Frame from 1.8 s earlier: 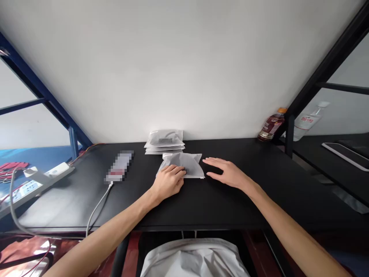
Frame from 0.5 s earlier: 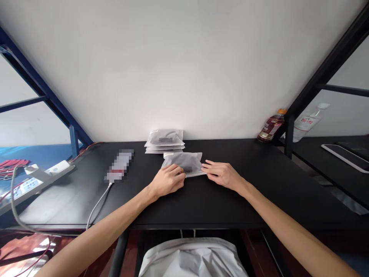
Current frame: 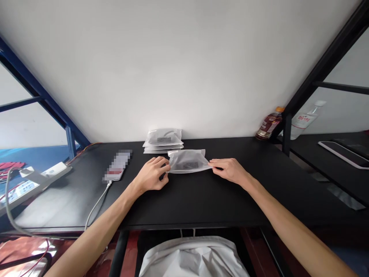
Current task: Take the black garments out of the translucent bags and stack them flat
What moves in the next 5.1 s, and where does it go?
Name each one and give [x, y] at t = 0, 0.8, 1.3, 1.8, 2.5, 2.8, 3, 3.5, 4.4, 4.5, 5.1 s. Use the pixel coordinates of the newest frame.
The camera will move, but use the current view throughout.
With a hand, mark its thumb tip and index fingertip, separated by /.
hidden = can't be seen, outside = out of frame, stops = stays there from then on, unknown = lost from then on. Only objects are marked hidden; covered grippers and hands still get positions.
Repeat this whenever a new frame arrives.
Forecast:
translucent zip bag: [188, 161] [185, 161] [186, 160] [186, 158] [188, 158] [189, 162] [194, 159] [198, 152] [208, 145] stops
black garment: hidden hidden hidden hidden [198, 180] [202, 196] [201, 197] [196, 181] [196, 170] [197, 170] [203, 175]
left hand: [166, 173]/[169, 174] [185, 180]/[184, 170] [182, 171]/[189, 164] [181, 167]/[189, 163] [187, 180]/[193, 188] [195, 194]/[190, 206] [194, 193]/[190, 205] [185, 180]/[188, 189] [179, 181]/[194, 176] [189, 186]/[197, 176] [202, 167]/[197, 173]
right hand: [213, 167]/[205, 167] [211, 167]/[202, 166] [209, 167]/[199, 165] [208, 167]/[200, 167] [211, 166]/[206, 166] [213, 162]/[208, 164] [219, 159]/[214, 161] [208, 164]/[203, 160] [212, 162]/[206, 157] [213, 163]/[207, 158] [215, 177]/[209, 165]

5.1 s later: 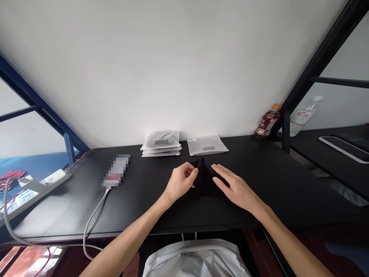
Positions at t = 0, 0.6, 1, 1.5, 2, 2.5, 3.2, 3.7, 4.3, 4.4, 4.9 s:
black garment: [202, 177] [194, 177] [201, 178] [192, 176] [188, 177] [187, 177] [184, 187] [184, 191] [187, 193] [187, 194] [187, 188]
left hand: [200, 169]/[195, 176] [169, 183]/[175, 182] [200, 194]/[200, 178] [163, 167]/[161, 171] [158, 181]/[160, 173] [158, 180]/[163, 180] [149, 205]/[153, 214] [150, 209]/[148, 220] [173, 174]/[177, 174] [173, 169]/[175, 170] [171, 161]/[172, 158]
right hand: [214, 178]/[208, 166] [218, 183]/[211, 172] [224, 185]/[215, 173] [226, 183]/[218, 172] [225, 183]/[218, 172] [222, 181]/[218, 182] [228, 197]/[226, 205] [223, 202]/[224, 210] [220, 175]/[214, 177] [218, 170]/[214, 173] [207, 154]/[207, 152]

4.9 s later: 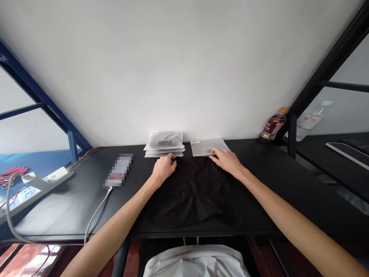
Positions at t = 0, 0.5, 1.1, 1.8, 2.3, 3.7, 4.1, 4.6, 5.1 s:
black garment: [191, 190] [194, 193] [194, 204] stops
translucent zip bag: [165, 140] [165, 140] [165, 140] [169, 140] [179, 173] [178, 172] [181, 171] [187, 168] [187, 168]
left hand: [174, 162]/[175, 159] [190, 191]/[190, 173] [186, 187]/[188, 172] [165, 147]/[174, 138] [177, 185]/[191, 170] [200, 186]/[198, 185] [192, 186]/[192, 186] [162, 179]/[165, 182] [180, 187]/[185, 180]
right hand: [211, 156]/[210, 154] [201, 184]/[196, 169] [202, 192]/[197, 174] [202, 191]/[196, 174] [202, 192]/[197, 176] [203, 181]/[196, 180] [209, 176]/[201, 177] [215, 173]/[206, 172] [215, 173]/[206, 173]

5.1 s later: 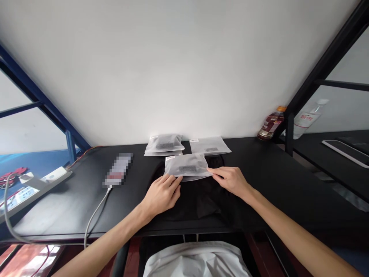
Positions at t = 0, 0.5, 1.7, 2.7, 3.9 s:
translucent zip bag: [187, 166] [187, 165] [188, 164] [209, 150] [211, 145]
left hand: [179, 186]/[184, 179] [189, 176]/[191, 167] [172, 198]/[190, 205] [172, 203]/[195, 205] [171, 201]/[197, 194]
right hand: [214, 172]/[205, 171] [213, 173]/[204, 172] [212, 169]/[203, 164] [228, 158]/[223, 155] [204, 159]/[203, 152]

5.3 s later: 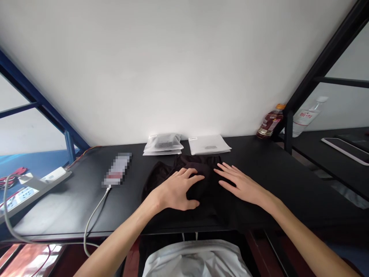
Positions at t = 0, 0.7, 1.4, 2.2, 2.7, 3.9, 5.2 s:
black garment: [199, 182] [205, 185] [205, 182] [200, 185] [190, 182] [188, 181] [187, 184]
left hand: [198, 206]/[204, 178] [210, 187]/[212, 176] [199, 173]/[202, 167] [193, 192]/[192, 181] [167, 171]/[166, 171] [161, 179]/[164, 177] [170, 168]/[179, 166]
right hand: [218, 182]/[211, 171] [224, 179]/[216, 168] [220, 183]/[211, 171] [221, 188]/[210, 178] [221, 188]/[211, 178] [223, 184]/[213, 182] [229, 179]/[219, 175]

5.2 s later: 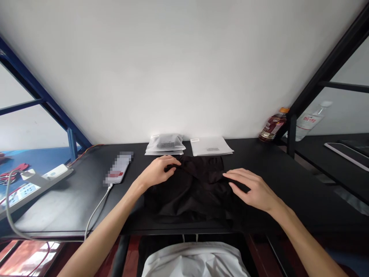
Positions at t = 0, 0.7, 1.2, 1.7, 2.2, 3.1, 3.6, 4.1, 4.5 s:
black garment: [195, 185] [195, 185] [194, 186] [192, 190] stops
translucent zip bag: [166, 142] [166, 142] [166, 142] [166, 142] [166, 142] [169, 142] [180, 172] stops
left hand: [173, 168]/[181, 166] [180, 156]/[182, 155] [181, 156]/[180, 151] [186, 193]/[187, 174] [180, 182]/[182, 171] [164, 150]/[173, 137] [174, 184]/[187, 170] [177, 184]/[186, 169] [201, 187]/[202, 186]
right hand: [231, 181]/[222, 177] [225, 156]/[219, 155] [221, 158]/[215, 157] [202, 191]/[197, 174] [203, 192]/[198, 176] [203, 192]/[198, 176] [204, 187]/[198, 175] [206, 184]/[195, 180] [207, 182]/[197, 179]

